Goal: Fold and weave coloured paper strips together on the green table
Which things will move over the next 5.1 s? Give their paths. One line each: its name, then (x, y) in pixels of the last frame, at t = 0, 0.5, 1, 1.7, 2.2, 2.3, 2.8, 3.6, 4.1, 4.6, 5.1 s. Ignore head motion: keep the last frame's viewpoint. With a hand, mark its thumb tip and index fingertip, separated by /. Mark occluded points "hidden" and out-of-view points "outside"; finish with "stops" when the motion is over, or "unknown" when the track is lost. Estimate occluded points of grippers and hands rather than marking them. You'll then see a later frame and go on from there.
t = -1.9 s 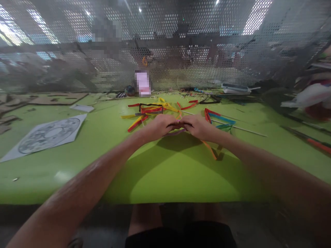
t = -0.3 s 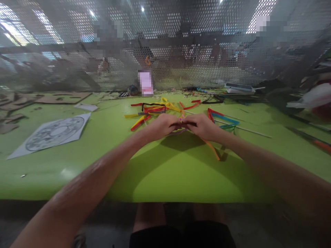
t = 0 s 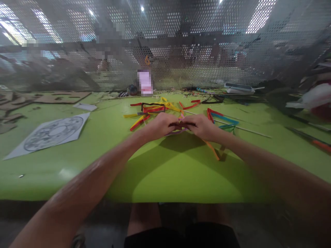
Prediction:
left hand: (180, 127)/(179, 129) (180, 126)/(179, 129) (181, 127)/(180, 130) (180, 126)/(180, 130) (181, 127)/(180, 130) (181, 127)/(180, 130) (180, 127)/(178, 131) (188, 126)/(181, 129) (189, 124)/(181, 130) (186, 125)/(179, 129) (186, 123)/(181, 126)
right hand: (186, 125)/(178, 127) (184, 126)/(180, 126) (185, 123)/(181, 127) (185, 124)/(178, 126) (187, 125)/(179, 127) (187, 125)/(179, 127) (185, 125)/(179, 128) (185, 125)/(185, 127) (187, 125)/(185, 128) (186, 123)/(183, 122) (184, 123)/(185, 125)

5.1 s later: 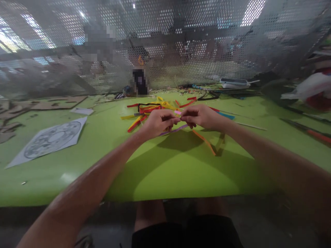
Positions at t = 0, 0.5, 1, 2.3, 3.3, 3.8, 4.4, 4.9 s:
pink and lilac paper strips: (178, 119) (181, 121) (182, 128) (183, 131) (177, 108) (179, 112) (181, 113) (176, 115)
left hand: (181, 120)/(177, 124) (181, 118)/(176, 126) (183, 124)/(180, 129) (180, 123)/(173, 131) (181, 124)/(176, 127) (185, 125)/(179, 129) (181, 121)/(176, 126) (177, 107)/(174, 115)
right hand: (180, 121)/(182, 123) (184, 118)/(187, 121) (180, 126)/(191, 128) (182, 124)/(198, 128) (182, 122)/(185, 128) (184, 124)/(186, 128) (186, 121)/(189, 125) (177, 117)/(182, 120)

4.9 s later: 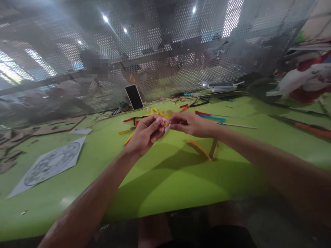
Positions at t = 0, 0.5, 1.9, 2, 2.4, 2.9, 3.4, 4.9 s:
pink and lilac paper strips: (167, 125) (168, 123) (168, 123) (168, 123) (168, 124) (174, 122) (175, 124) (168, 121)
left hand: (164, 118)/(164, 126) (162, 116)/(166, 120) (168, 124)/(169, 117) (167, 123)/(168, 119) (169, 122)/(169, 124) (176, 132)/(176, 132) (174, 133)/(174, 134) (166, 117)/(168, 120)
right hand: (168, 127)/(174, 129) (168, 130)/(164, 131) (164, 127)/(167, 137) (165, 126)/(168, 136) (169, 119)/(174, 123) (175, 115)/(182, 120) (178, 116)/(186, 121) (177, 120)/(174, 123)

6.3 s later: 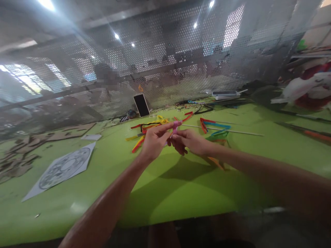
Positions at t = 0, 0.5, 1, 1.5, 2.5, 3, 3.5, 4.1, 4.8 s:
left hand: (172, 132)/(178, 123) (174, 130)/(177, 128) (180, 132)/(181, 131) (184, 140)/(186, 138) (179, 133)/(180, 131) (178, 133)/(178, 129) (176, 130)/(179, 127) stops
right hand: (169, 136)/(174, 146) (174, 130)/(178, 140) (180, 126)/(183, 132) (175, 129)/(184, 139) (179, 126)/(174, 127) (179, 130)/(180, 138) (177, 135)/(180, 142) (181, 138)/(178, 135) (201, 113)/(196, 115)

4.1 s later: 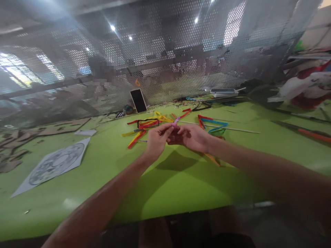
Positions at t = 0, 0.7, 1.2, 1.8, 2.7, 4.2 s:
left hand: (176, 127)/(176, 125) (174, 127)/(175, 125) (179, 136)/(180, 135) (173, 131)/(176, 129) (172, 135)/(174, 136) (174, 132)/(166, 129)
right hand: (179, 134)/(175, 131) (200, 110)/(194, 112) unknown

